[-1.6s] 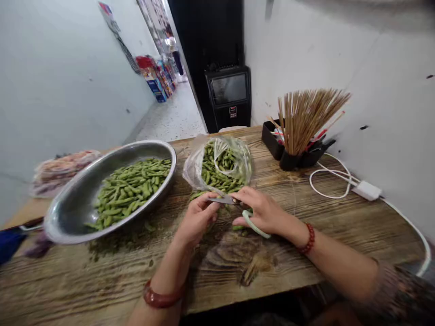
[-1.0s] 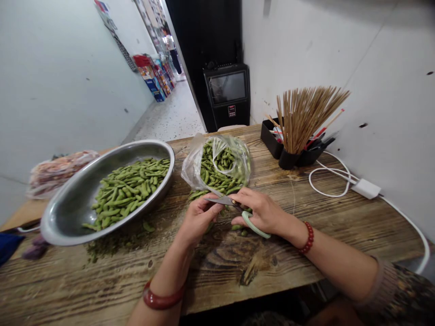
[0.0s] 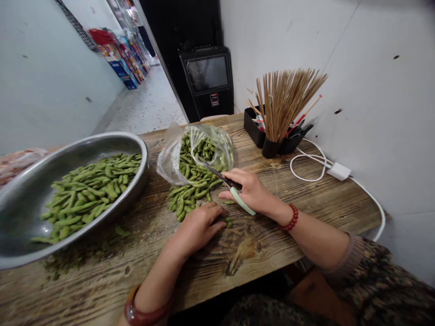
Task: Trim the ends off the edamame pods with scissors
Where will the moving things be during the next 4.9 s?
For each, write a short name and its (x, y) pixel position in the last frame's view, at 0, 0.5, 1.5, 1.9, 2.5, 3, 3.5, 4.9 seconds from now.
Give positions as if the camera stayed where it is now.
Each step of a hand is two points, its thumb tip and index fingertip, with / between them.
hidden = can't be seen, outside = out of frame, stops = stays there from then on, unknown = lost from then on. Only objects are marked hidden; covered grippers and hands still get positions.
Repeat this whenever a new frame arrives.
scissors with mint-green handles: (230, 184) (223, 193) (222, 200) (221, 194) (219, 200) (224, 191) (235, 174) (221, 195)
handful of green edamame pods: (187, 210) (186, 208) (186, 205) (179, 214) (185, 219) (187, 214) hidden (182, 205)
left hand: (224, 223)/(227, 222) (198, 197)/(195, 194) (201, 198)/(196, 200) (189, 193)/(191, 187) (198, 198)/(197, 195) (194, 195)/(195, 192) (225, 203)/(231, 200) (202, 195)/(201, 191)
right hand: (219, 196)/(217, 178) (217, 215)/(210, 187) (217, 217)/(211, 199) (216, 215)/(209, 190) (214, 222)/(206, 195) (217, 207)/(213, 187) (222, 185)/(222, 167) (217, 217)/(209, 191)

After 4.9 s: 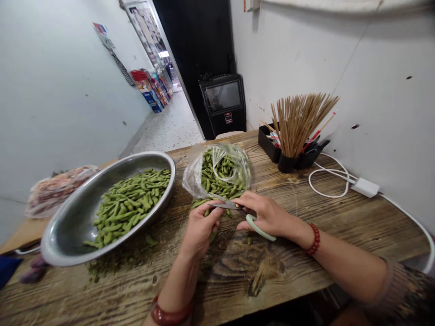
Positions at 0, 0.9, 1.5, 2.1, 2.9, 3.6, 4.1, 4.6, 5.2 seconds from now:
handful of green edamame pods: (208, 216) (209, 217) (211, 216) (205, 221) (211, 225) (198, 218) hidden hidden (198, 220)
left hand: (226, 207)/(224, 203) (227, 210)/(224, 209) (228, 211)/(227, 211) (216, 204)/(212, 202) (222, 206)/(218, 208) (200, 197)/(203, 208) (202, 209)/(202, 213) (212, 220)/(212, 221) (209, 208)/(209, 210)
right hand: (239, 230)/(231, 203) (240, 231)/(230, 204) (240, 229)/(232, 208) (237, 228)/(232, 201) (237, 229)/(231, 206) (236, 224)/(232, 206) stops

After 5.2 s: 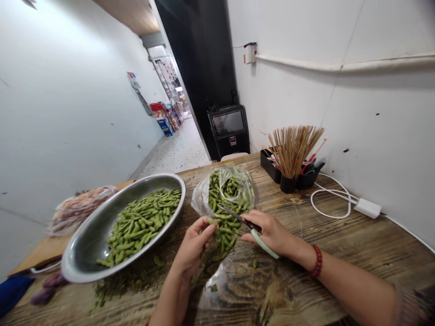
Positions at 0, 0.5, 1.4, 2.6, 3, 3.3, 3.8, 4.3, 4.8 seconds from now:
scissors with mint-green handles: (248, 224) (248, 227) (248, 229) (246, 237) (247, 237) (248, 229) (247, 232) stops
handful of green edamame pods: (207, 237) (207, 234) (211, 236) (215, 238) (214, 236) (210, 248) (214, 243) stops
left hand: (218, 226)/(217, 228) (220, 227)/(219, 228) (226, 232)/(224, 233) (232, 237)/(230, 237) (230, 235)/(223, 237) (222, 226)/(217, 228) (225, 230)/(220, 230) stops
right hand: (243, 241)/(238, 222) (243, 244)/(238, 227) (244, 246)/(238, 228) (243, 257)/(235, 234) (244, 255)/(236, 233) (244, 250)/(237, 224) (243, 254)/(236, 227) (243, 250)/(237, 227) (243, 257)/(236, 227)

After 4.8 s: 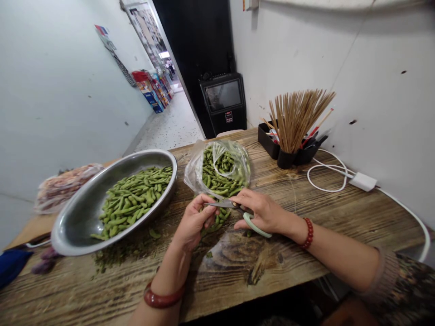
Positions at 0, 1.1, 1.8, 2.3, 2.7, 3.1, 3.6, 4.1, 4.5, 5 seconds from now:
scissors with mint-green handles: (240, 207) (240, 208) (240, 204) (244, 201) (249, 200) (249, 201) (244, 201) (242, 208) stops
right hand: (236, 229)/(229, 202) (236, 228)/(228, 202) (237, 219)/(232, 200) (237, 216)/(233, 196) (237, 213)/(235, 197) (237, 210)/(232, 195) (238, 220)/(232, 197) (238, 233)/(229, 203) stops

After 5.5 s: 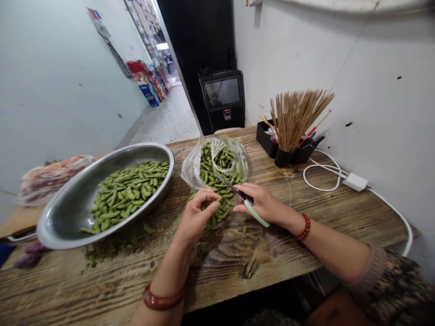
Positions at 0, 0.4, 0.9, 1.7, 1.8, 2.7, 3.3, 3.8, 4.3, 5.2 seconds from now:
scissors with mint-green handles: (242, 196) (240, 198) (240, 200) (240, 205) (240, 204) (242, 199) (242, 198) (239, 203) stops
left hand: (221, 203)/(222, 201) (215, 198)/(210, 194) (215, 198)/(213, 195) (221, 200)/(220, 200) (220, 200)/(219, 199) (220, 208)/(223, 206) (217, 202)/(215, 200) (218, 200)/(217, 198) (224, 204)/(224, 202) (217, 200)/(213, 198)
right hand: (234, 212)/(231, 193) (234, 220)/(230, 192) (233, 218)/(229, 195) (234, 224)/(228, 200) (233, 223)/(228, 200) (234, 215)/(230, 193) (234, 214)/(230, 192) (234, 227)/(227, 198) stops

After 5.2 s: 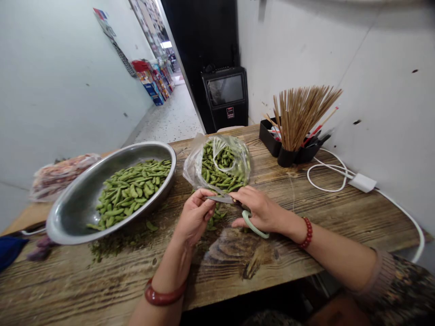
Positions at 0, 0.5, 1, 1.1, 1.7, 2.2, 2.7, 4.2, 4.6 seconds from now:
scissors with mint-green handles: (239, 204) (240, 205) (244, 195) (243, 197) (243, 198) (242, 199) (240, 204) stops
handful of green edamame pods: (207, 205) (209, 205) (199, 201) (195, 201) (208, 214) (207, 211) (205, 207) (207, 209) (211, 210)
left hand: (217, 199)/(213, 197) (219, 201)/(215, 200) (202, 191)/(201, 194) (197, 190)/(197, 193) (215, 217)/(219, 214) (215, 208)/(214, 211) (219, 204)/(219, 202) (216, 201)/(216, 194) (223, 202)/(225, 202)
right hand: (233, 229)/(227, 199) (233, 227)/(227, 200) (234, 214)/(232, 191) (234, 215)/(232, 191) (234, 215)/(231, 192) (234, 215)/(231, 193) (235, 231)/(227, 200) (233, 226)/(227, 199) (233, 226)/(227, 200)

